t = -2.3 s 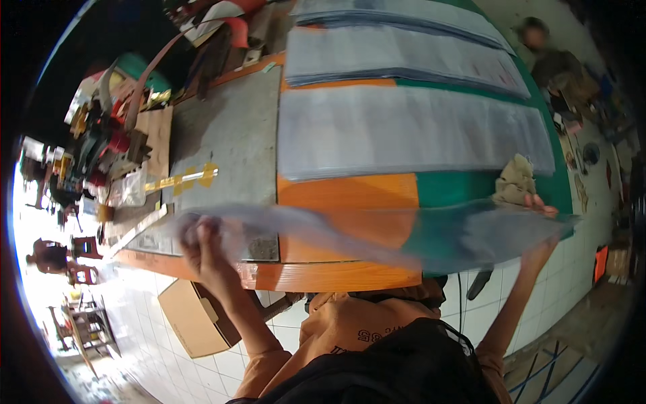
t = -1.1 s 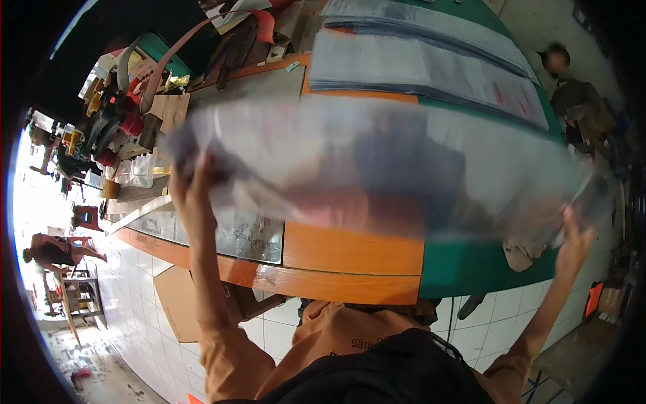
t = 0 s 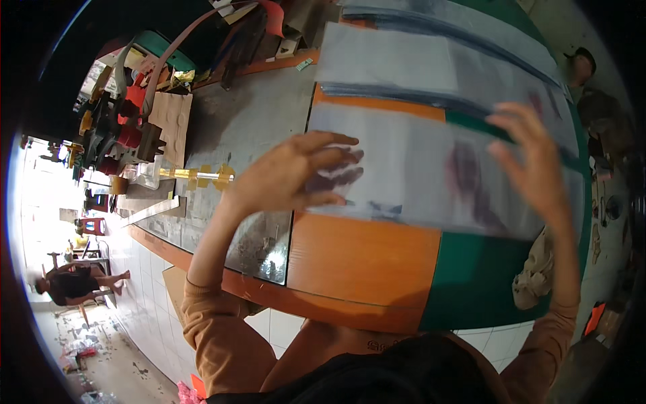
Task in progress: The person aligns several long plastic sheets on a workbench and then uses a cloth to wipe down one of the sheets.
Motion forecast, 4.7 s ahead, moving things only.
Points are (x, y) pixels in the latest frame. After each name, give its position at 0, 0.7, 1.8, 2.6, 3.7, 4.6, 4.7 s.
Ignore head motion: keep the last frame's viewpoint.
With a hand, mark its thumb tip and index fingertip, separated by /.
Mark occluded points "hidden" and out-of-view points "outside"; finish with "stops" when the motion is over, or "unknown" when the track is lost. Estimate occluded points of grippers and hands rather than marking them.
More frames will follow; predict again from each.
left hand: (339, 193)/(350, 160) (345, 207)/(349, 174) (341, 193)/(348, 184) (341, 206)/(350, 175) (350, 203)/(350, 163) (349, 189)/(352, 166) (351, 197)/(355, 170)
right hand: (496, 148)/(496, 118) (388, 217)/(391, 191) (387, 218)/(401, 198) (401, 182)/(368, 167) (409, 169)/(397, 141) (402, 180)/(383, 158) (404, 181)/(386, 158)

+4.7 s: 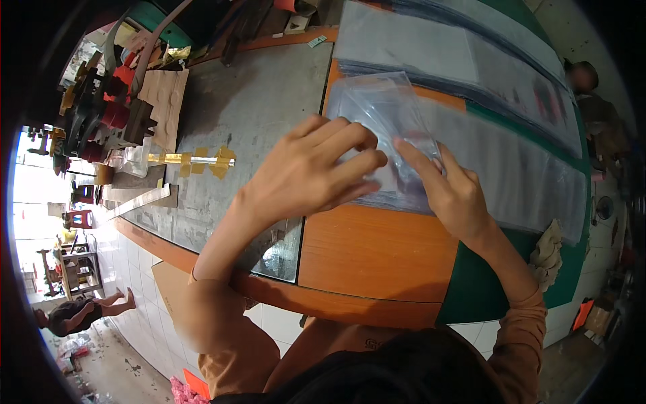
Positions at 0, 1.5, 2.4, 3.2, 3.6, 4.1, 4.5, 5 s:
left hand: (366, 188)/(374, 158) (353, 171)/(351, 162) (354, 173)/(357, 161) (359, 185)/(365, 164) (359, 184)/(366, 165) (348, 203)/(373, 167) (332, 204)/(363, 159) (339, 191)/(341, 150)
right hand: (419, 171)/(403, 147) (397, 192)/(399, 165) (396, 192)/(402, 165) (411, 165)/(392, 143) (395, 200)/(399, 155) (409, 166)/(381, 150) (421, 159)/(384, 157) (391, 211)/(405, 164)

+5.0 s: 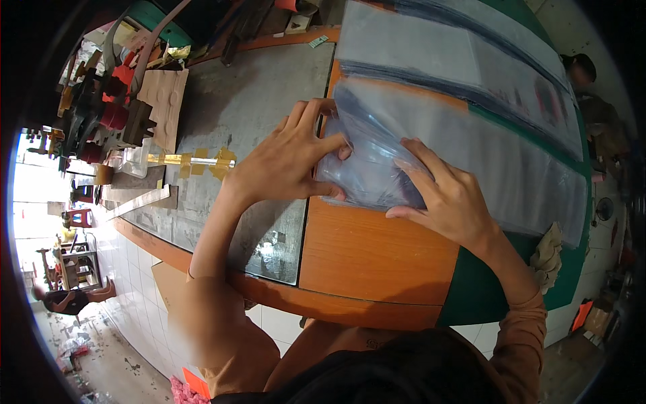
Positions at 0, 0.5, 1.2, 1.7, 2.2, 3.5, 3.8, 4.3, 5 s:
bunch of long clear plastic sheets: (467, 162) (468, 162) (466, 164) (474, 172) (464, 222) (470, 170) (450, 210) (434, 212) (496, 60)
left hand: (339, 193)/(342, 153) (350, 171)/(343, 153) (344, 174)/(363, 169) (366, 174)/(368, 171) (303, 188)/(323, 178) (213, 267)/(200, 252) (203, 257)/(203, 244) (207, 278)/(207, 269) outside/(305, 11)
right hand: (392, 213)/(407, 166) (394, 194)/(408, 175) (402, 183)/(387, 171) (417, 161)/(403, 125) (371, 316)/(342, 297) (582, 267)/(590, 246) (541, 298)/(550, 286) (533, 300)/(537, 294) (603, 138)/(602, 132)

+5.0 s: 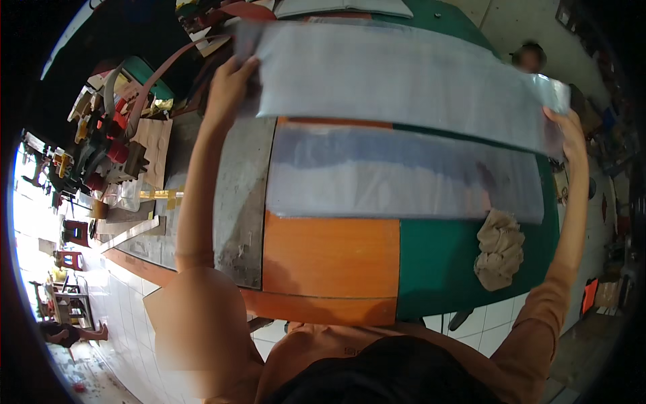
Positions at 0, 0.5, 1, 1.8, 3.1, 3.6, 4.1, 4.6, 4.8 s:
bunch of long clear plastic sheets: (404, 76) (403, 87) (411, 84) (389, 81) stops
bunch of long clear plastic sheets: (402, 174) (402, 174) (402, 174) (381, 177) (375, 164) (383, 165) (383, 167) (373, 167) (373, 166)
left hand: (253, 62)/(256, 71) (293, 73)/(279, 70) (293, 61)/(286, 66) (312, 200)/(318, 173) (304, 196)/(294, 175) (297, 216)/(297, 216) (294, 202)/(292, 202) (299, 193)/(289, 176) (300, 212)/(289, 180)
right hand: (543, 109)/(543, 105) (506, 96)/(507, 96) (507, 83)/(520, 88) (343, 219)/(341, 184) (354, 176)/(342, 145) (342, 213)/(333, 183) (354, 189)/(349, 187) (346, 192)/(334, 177) (349, 193)/(338, 177)

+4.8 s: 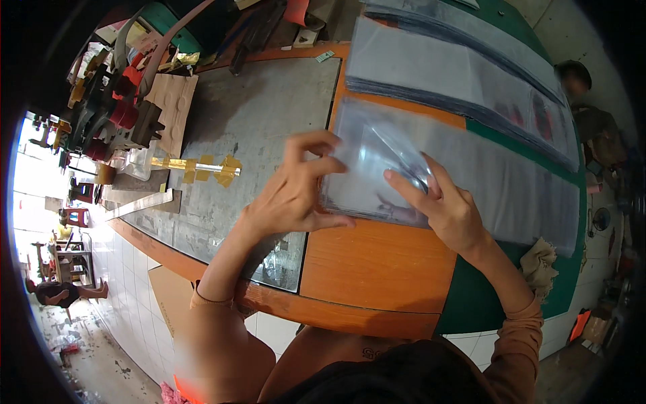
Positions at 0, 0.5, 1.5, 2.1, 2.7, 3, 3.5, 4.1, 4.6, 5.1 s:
left hand: (355, 209)/(352, 170) (356, 188)/(357, 171) (353, 213)/(357, 176) (355, 207)/(356, 196) (352, 188)/(360, 181) (349, 197)/(356, 183) (352, 209)/(347, 183) (342, 194)/(330, 181) (346, 193)/(353, 185) (341, 198)/(346, 188)
right hand: (412, 195)/(405, 175) (409, 197)/(404, 174) (402, 216)/(405, 187) (402, 211)/(409, 197) (408, 198)/(411, 195) (410, 186)/(397, 171) (395, 200)/(396, 183) (397, 207)/(386, 198) (385, 207)/(395, 175) (393, 196)/(395, 176)

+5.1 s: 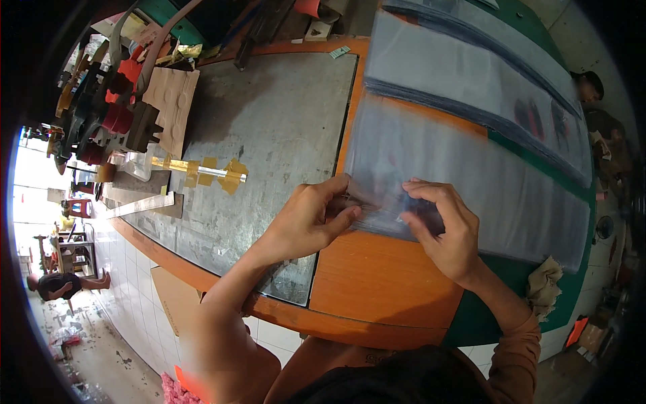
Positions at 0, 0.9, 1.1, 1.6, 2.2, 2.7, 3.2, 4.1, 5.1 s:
left hand: (353, 211)/(359, 200) (359, 208)/(366, 199) (364, 208)/(370, 192) (355, 217)/(366, 181) (349, 180)/(331, 176) (329, 168)/(314, 180) (337, 184)/(321, 187) (352, 192)/(346, 184) (351, 207)/(362, 198)
right hand: (408, 211)/(413, 191) (392, 228)/(400, 195) (396, 220)/(393, 188) (412, 208)/(388, 190) (407, 211)/(402, 191) (409, 208)/(399, 185) (410, 212)/(398, 191) (409, 205)/(380, 192) (401, 222)/(401, 190)

